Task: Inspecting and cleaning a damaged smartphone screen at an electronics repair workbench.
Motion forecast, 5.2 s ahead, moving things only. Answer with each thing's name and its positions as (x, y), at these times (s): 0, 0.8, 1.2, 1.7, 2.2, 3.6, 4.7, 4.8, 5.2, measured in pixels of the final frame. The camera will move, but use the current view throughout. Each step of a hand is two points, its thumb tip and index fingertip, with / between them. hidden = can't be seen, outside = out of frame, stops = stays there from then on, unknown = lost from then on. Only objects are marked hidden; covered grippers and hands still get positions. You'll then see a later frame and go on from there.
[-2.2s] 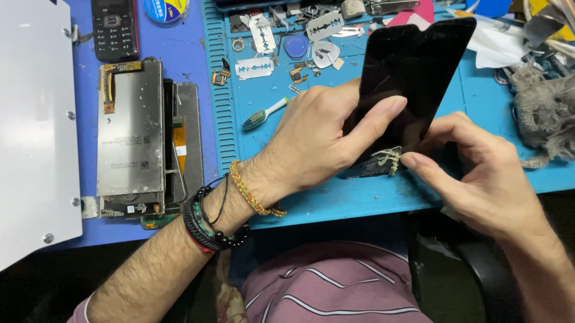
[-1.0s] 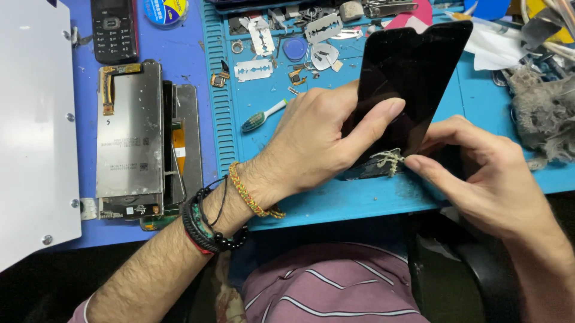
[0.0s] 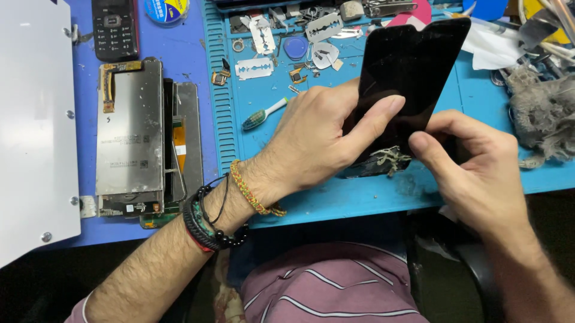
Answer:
right hand: (413, 136)/(413, 139) (398, 144)/(413, 146) (397, 159)/(407, 148) (401, 158)/(408, 151) (400, 154)/(408, 149) (404, 163)/(409, 153) (403, 159)/(411, 154) (404, 163)/(409, 152) (408, 154)/(416, 153)

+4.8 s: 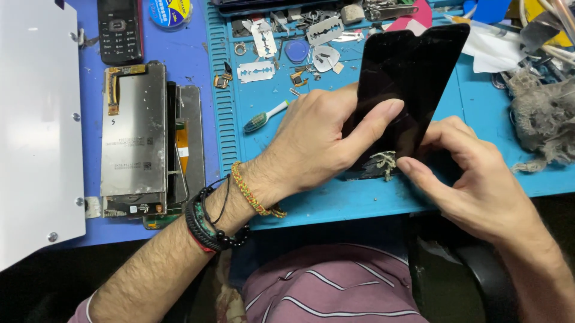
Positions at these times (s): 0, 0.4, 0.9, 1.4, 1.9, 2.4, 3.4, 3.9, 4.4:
left hand: (392, 111)/(371, 123) (395, 111)/(367, 124) (391, 109)/(368, 123) (392, 113)/(369, 125) (390, 111)/(366, 125) (390, 144)/(344, 145) (386, 158)/(350, 146) (378, 156)/(353, 139) (383, 150)/(355, 131)
right hand: (404, 165)/(409, 154) (409, 156)/(416, 155) (411, 157)/(410, 136) (392, 163)/(404, 145) (394, 158)/(405, 142) (394, 161)/(399, 147) (389, 162)/(402, 154) (389, 160)/(400, 150) (392, 155)/(399, 144)

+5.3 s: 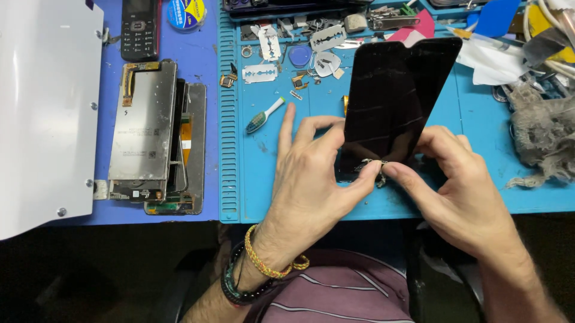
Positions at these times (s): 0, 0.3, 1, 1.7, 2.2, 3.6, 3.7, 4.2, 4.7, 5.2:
black smartphone screen panel: (392, 106) (391, 106) (396, 103) (395, 105) (395, 108) (397, 107) (400, 106) (399, 105) (401, 107) (404, 109)
left hand: (376, 166)/(356, 140) (374, 156)/(353, 133) (361, 148)/(355, 136) (366, 155)/(361, 138) (368, 167)/(351, 135) (368, 168)/(353, 144) (369, 169)/(353, 145) (368, 164)/(353, 142) (365, 157)/(361, 144) (369, 173)/(358, 149)
right hand: (390, 169)/(397, 154) (391, 169)/(399, 154) (392, 166)/(400, 151) (389, 168)/(398, 153) (389, 168)/(398, 154) (390, 156)/(389, 143) (383, 158)/(389, 152) (386, 171)/(386, 153) (388, 166)/(386, 153) (391, 162)/(392, 155)

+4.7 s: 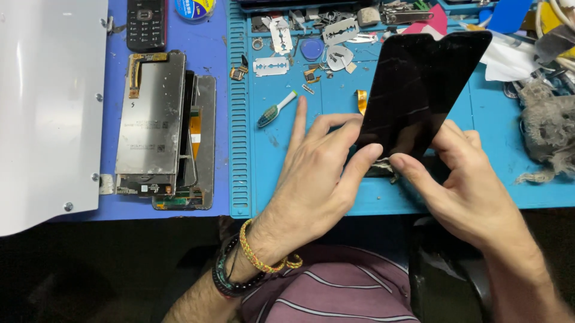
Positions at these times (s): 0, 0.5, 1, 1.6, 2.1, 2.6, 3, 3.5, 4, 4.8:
left hand: (378, 150)/(372, 137) (380, 167)/(369, 142) (378, 158)/(365, 139) (371, 144)/(366, 145) (374, 168)/(370, 131) (374, 163)/(367, 139) (374, 174)/(364, 128) (373, 165)/(364, 136) (368, 150)/(367, 134) (370, 174)/(363, 141)
right hand: (398, 160)/(396, 147) (400, 155)/(402, 149) (394, 175)/(393, 143) (392, 162)/(398, 152) (386, 156)/(397, 147) (390, 167)/(395, 142) (387, 161)/(396, 151) (389, 171)/(395, 139) (385, 168)/(396, 142) (384, 164)/(394, 148)

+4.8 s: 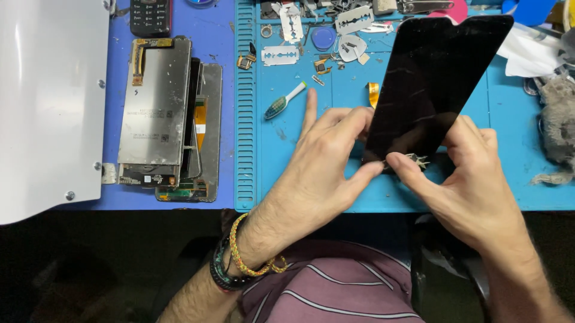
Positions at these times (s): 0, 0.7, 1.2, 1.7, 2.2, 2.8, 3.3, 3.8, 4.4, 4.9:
left hand: (381, 170)/(376, 135) (378, 148)/(376, 132) (376, 149)/(377, 138) (378, 151)/(380, 134) stops
right hand: (395, 160)/(407, 143) (395, 156)/(409, 143) (416, 152)/(427, 144) (417, 170)/(421, 144) (419, 162)/(427, 146) (419, 163)/(428, 150) (429, 147)/(439, 145) (424, 172)/(444, 124) (426, 173)/(432, 144) (434, 168)/(439, 152)

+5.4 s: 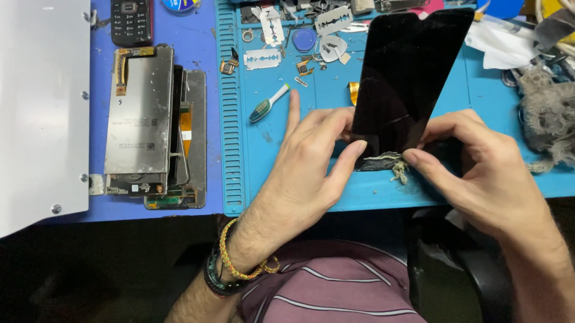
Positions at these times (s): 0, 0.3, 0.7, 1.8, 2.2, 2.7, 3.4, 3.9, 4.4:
right hand: (412, 156)/(417, 144) (413, 151)/(415, 139) (410, 163)/(415, 147) (388, 161)/(397, 137) (389, 152)/(401, 138) (391, 168)/(397, 134) (396, 164)/(400, 136) (398, 172)/(404, 142) (399, 170)/(402, 145)

